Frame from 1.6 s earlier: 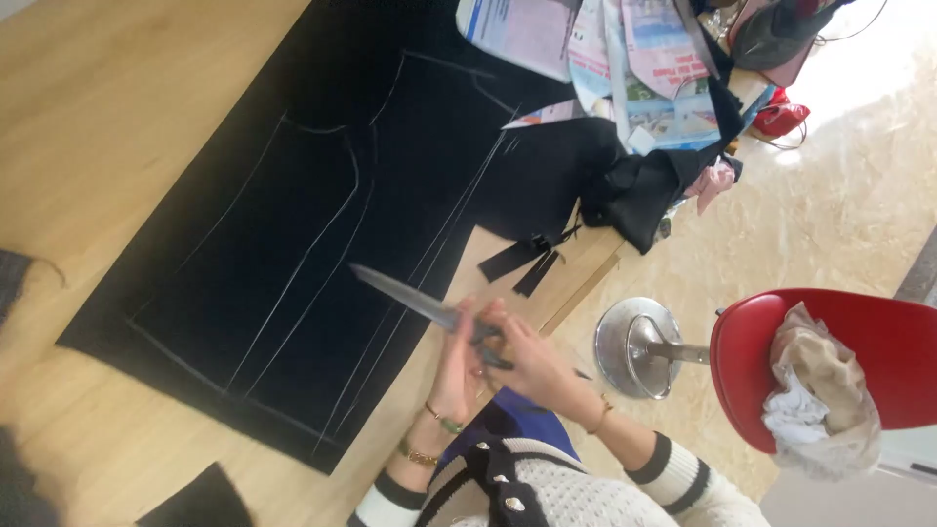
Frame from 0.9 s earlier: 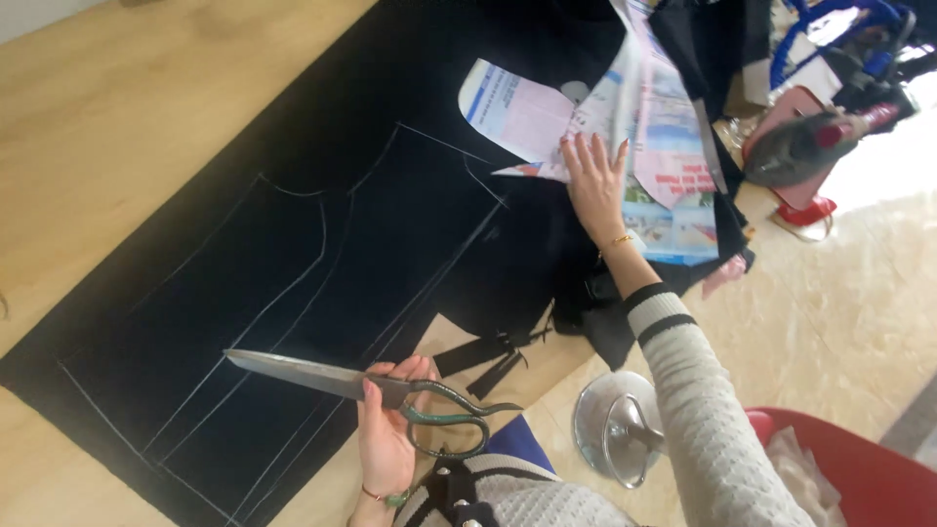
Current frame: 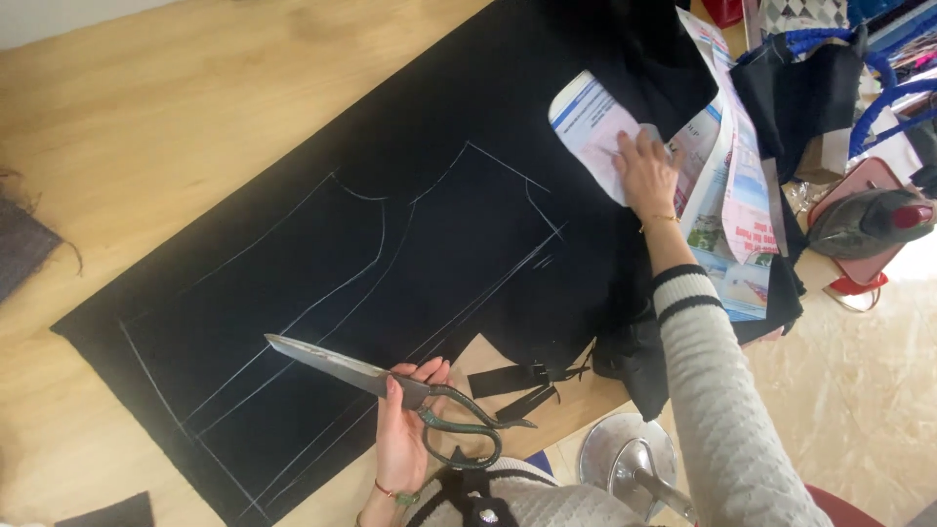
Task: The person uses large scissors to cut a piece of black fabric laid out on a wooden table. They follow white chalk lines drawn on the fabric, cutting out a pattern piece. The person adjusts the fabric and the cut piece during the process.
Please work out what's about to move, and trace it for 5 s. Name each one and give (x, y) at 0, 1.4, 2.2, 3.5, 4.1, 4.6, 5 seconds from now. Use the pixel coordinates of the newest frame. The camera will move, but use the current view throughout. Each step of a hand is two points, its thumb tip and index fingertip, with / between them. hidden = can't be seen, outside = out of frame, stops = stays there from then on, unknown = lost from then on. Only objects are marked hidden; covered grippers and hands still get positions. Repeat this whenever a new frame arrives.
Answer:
large green-handled scissors: (398, 389) (461, 429) (426, 492) (395, 496) (411, 485) (416, 424) (428, 394)
rounded newspaper pattern piece: (597, 132) (592, 172) hidden hidden hidden hidden hidden
left hand: (396, 377)/(416, 364) (451, 469)/(459, 440) (363, 452)/(370, 425) (323, 462)/(332, 444) (394, 398)/(403, 376) (385, 380)/(398, 369) (384, 380)/(397, 368)
right hand: (617, 151)/(622, 134) (461, 498)/(476, 443) (444, 523)/(406, 487) outside/(367, 492) (422, 515)/(401, 474) (414, 442)/(401, 417) (421, 405)/(416, 388)

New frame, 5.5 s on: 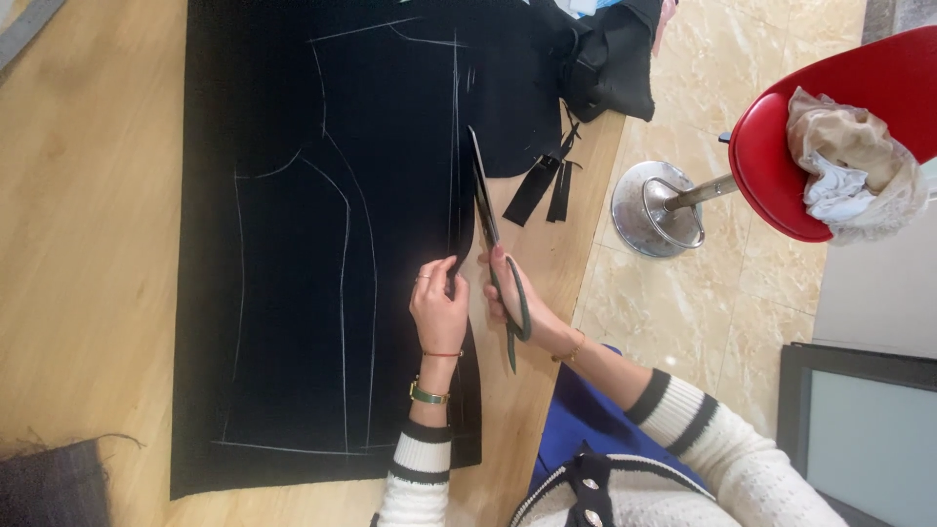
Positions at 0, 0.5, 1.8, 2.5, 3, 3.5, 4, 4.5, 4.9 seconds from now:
large green-handled scissors: (492, 242) (483, 220) (475, 167) (475, 142) (472, 133) (488, 134) (554, 94) (589, 33) (580, 15)
left hand: (458, 278)/(456, 260) (457, 280)/(456, 261) (454, 280)/(452, 264) (454, 280)/(452, 264) (454, 278)/(452, 265) (461, 277)/(457, 263) (472, 253)/(461, 246) (461, 77)/(454, 72) (447, 65)/(433, 57)
right hand: (497, 244)/(475, 263) (481, 219)/(467, 246) (472, 161)/(463, 192) (475, 133)/(458, 165) (477, 126)/(459, 161) (492, 124)/(469, 161) (570, 78)/(546, 125) (608, 21)/(603, 63) (601, 0)/(589, 44)

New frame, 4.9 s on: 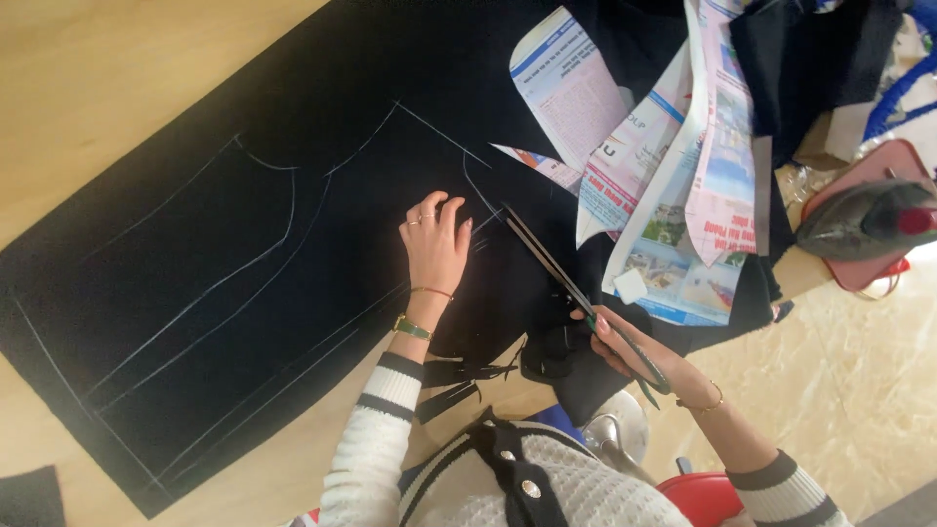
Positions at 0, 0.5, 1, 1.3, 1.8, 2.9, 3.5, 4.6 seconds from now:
large green-handled scissors: (584, 305) (578, 293) (577, 290) (563, 276) (560, 278) (535, 268) (522, 269) (483, 261)
left hand: (468, 220)/(463, 204) (472, 219)/(466, 201) (473, 219)/(463, 201) (472, 219)/(464, 201) (475, 220)/(463, 200) (484, 227)/(464, 212) (447, 214)/(444, 214) (434, 212)/(431, 213)
right hand: (600, 317)/(575, 327) (591, 306)/(570, 319) (582, 306)/(583, 335) (569, 285)/(574, 322) (564, 292)/(570, 320) (539, 280)/(532, 309) (524, 280)/(519, 299) (487, 271)/(466, 297)

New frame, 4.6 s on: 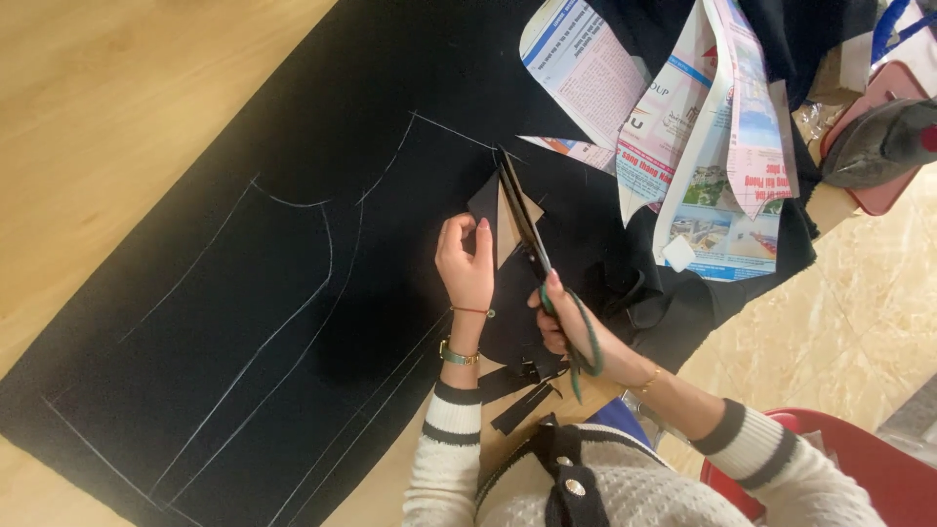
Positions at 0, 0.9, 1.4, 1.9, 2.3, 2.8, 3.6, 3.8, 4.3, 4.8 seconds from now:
large green-handled scissors: (542, 263) (523, 266) (513, 256) (508, 257) (517, 263) (594, 315) (510, 399) (498, 398) (495, 413) (552, 367)
large chalk-marked black fabric: (329, 271) (329, 270) (331, 270) (330, 272) (332, 275) (349, 296) stops
wide black fabric strip: (505, 381) (505, 381) (505, 381) (505, 381) (505, 381) (505, 381) (505, 381) (505, 381) (486, 377) (546, 342)
left hand: (482, 224)/(478, 225) (481, 222)/(476, 226) (481, 223)/(477, 226) (481, 224)/(476, 227) (485, 223)/(478, 226) (502, 233)/(494, 232) (482, 471)/(441, 453) (450, 496)/(410, 483) outside (400, 523)/(358, 514)
right hand: (551, 273)/(530, 303) (537, 274)/(502, 307) (518, 264)/(492, 292) (510, 268)/(489, 297) (527, 272)/(496, 302) (602, 349)/(581, 350) (540, 453)/(522, 423) (530, 453)/(522, 428) (504, 446)/(503, 420) (560, 405)/(571, 369)

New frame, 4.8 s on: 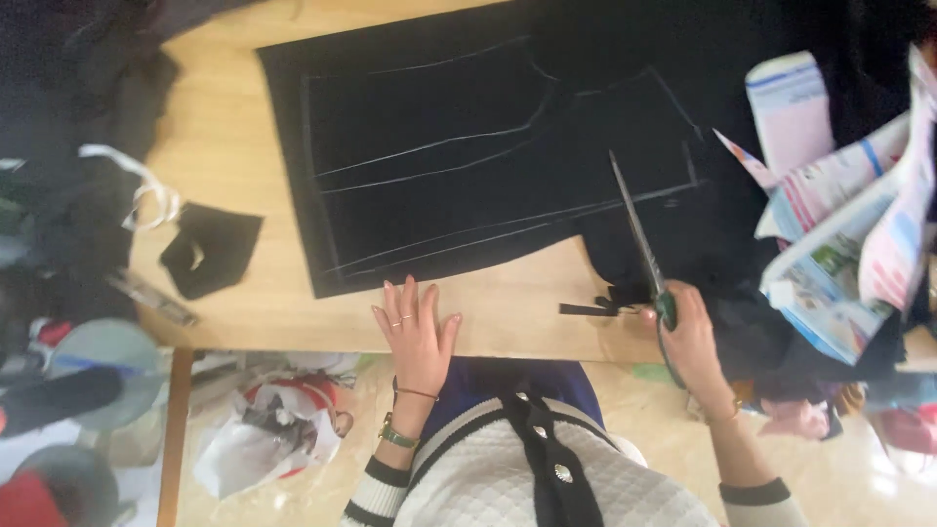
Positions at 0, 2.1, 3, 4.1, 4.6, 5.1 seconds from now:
large green-handled scissors: (653, 275) (790, 197) (824, 155) (786, 141) (779, 139) (785, 129)
large chalk-marked black fabric: (534, 146) (543, 124) (543, 125) (551, 118) stops
left hand: (460, 315)/(435, 288) (699, 137)/(687, 126) (691, 138)/(686, 123) (690, 128)/(689, 123) stops
right hand: (644, 303)/(662, 292) (854, 201)/(822, 222) (869, 133)/(822, 193) (801, 126)/(769, 151) (797, 127)/(759, 152) (798, 112)/(763, 140)

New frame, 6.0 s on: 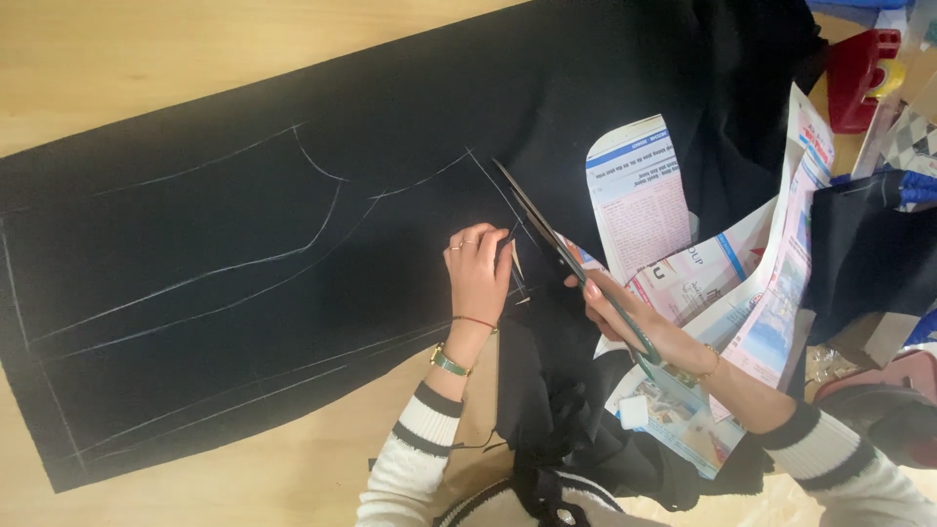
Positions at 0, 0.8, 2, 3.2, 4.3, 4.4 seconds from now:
large green-handled scissors: (580, 274) (563, 245) (574, 262) (607, 349) (698, 296) (709, 304)
left hand: (509, 244)/(507, 236) (508, 246)/(506, 237) (517, 248)/(506, 236) (450, 430)/(423, 385) (553, 284)/(510, 242) (554, 282)/(514, 238)
right hand: (582, 276)/(575, 308) (564, 263)/(559, 274) (579, 275)/(565, 292) (591, 378)/(617, 348) (738, 332)/(683, 325) (775, 341)/(707, 323)

